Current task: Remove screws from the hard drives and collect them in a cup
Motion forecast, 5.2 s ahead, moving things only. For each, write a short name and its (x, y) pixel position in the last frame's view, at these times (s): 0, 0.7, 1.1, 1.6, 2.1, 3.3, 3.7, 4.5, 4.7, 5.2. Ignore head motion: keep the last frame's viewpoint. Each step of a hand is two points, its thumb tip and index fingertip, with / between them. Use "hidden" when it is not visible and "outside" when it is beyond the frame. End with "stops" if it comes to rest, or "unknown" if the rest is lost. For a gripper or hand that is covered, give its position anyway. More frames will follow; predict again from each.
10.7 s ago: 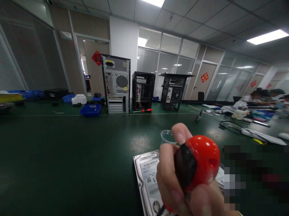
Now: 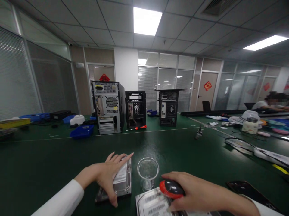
red and black screwdriver: (173, 190) (192, 177) (198, 172) (191, 172) (175, 167) stops
silver hard drive with white label: (117, 178) (119, 166) stops
clear plastic cup: (148, 173) (148, 173) (154, 185) (159, 196) (158, 187) (149, 175) (147, 172) (146, 171) (147, 172) (151, 171)
left hand: (111, 213)/(131, 154) (149, 202)/(147, 149) (156, 198)/(150, 150) (162, 210)/(164, 173) (153, 194)/(160, 167) (153, 184)/(153, 160) (154, 183)/(151, 158) (153, 182)/(151, 156) (153, 184)/(152, 157) (156, 186)/(150, 156)

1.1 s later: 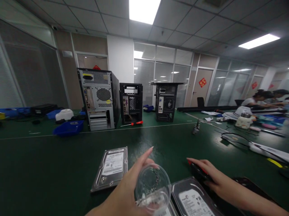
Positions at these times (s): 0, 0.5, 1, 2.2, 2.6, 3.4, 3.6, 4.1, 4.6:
red and black screwdriver: (201, 172) (194, 173) (186, 177) stops
clear plastic cup: (153, 190) (160, 205) (157, 192) (146, 177) (144, 174) (143, 172) (144, 173) (149, 172) (149, 172)
left hand: (157, 210)/(149, 150) outside/(169, 181) (153, 204)/(163, 172) (152, 189)/(152, 161) (153, 189)/(149, 158) (152, 187)/(149, 157) (152, 190)/(151, 158) (157, 193)/(148, 157) (155, 192)/(146, 157)
right hand: (208, 184)/(188, 161) (200, 178)/(184, 163) (184, 205)/(168, 199) unknown

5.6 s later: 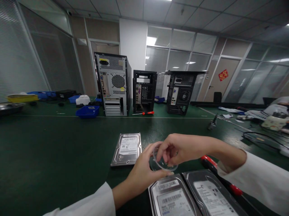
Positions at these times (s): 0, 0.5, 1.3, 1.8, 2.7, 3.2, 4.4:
clear plastic cup: (162, 158) (164, 159) (159, 153) (161, 156) (161, 157) (155, 152) (156, 152)
small metal screw: hidden (169, 164) (186, 180) (162, 150) (159, 156) (171, 156) hidden
left hand: (173, 174)/(164, 145) (174, 175)/(163, 146) (164, 160)/(152, 135) (169, 164)/(156, 137) (169, 167)/(161, 145) (161, 159)/(153, 139) (161, 158)/(152, 139)
right hand: (171, 165)/(155, 164) (172, 164)/(158, 160) (187, 186)/(181, 181) (164, 152)/(156, 147) (160, 158)/(160, 157) (172, 159)/(169, 160) (171, 168)/(171, 169)

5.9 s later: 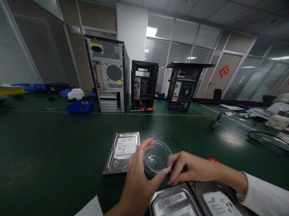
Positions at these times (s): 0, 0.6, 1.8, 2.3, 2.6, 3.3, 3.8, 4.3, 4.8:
clear plastic cup: (157, 159) (158, 160) (151, 151) (153, 153) (154, 154) (155, 156) stops
small metal screw: hidden (181, 178) hidden (168, 166) (183, 178) (183, 182) stops
left hand: (164, 166)/(150, 142) (165, 169)/(153, 143) (157, 155)/(144, 136) (159, 158)/(148, 138) (160, 160)/(149, 140) (163, 161)/(151, 141) (163, 162)/(152, 141) stops
right hand: (173, 188)/(166, 186) (180, 181)/(183, 181) (160, 165)/(157, 162) (167, 167)/(167, 166) (183, 181)/(186, 180) (185, 185)/(183, 183) (186, 185)/(184, 186) (191, 189)/(182, 192) (194, 190)/(178, 187)

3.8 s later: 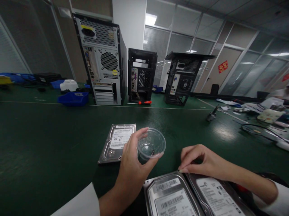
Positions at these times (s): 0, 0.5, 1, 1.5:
right hand: (181, 172)/(178, 173) (185, 175)/(176, 178) (188, 176)/(172, 174) (187, 178)/(172, 172)

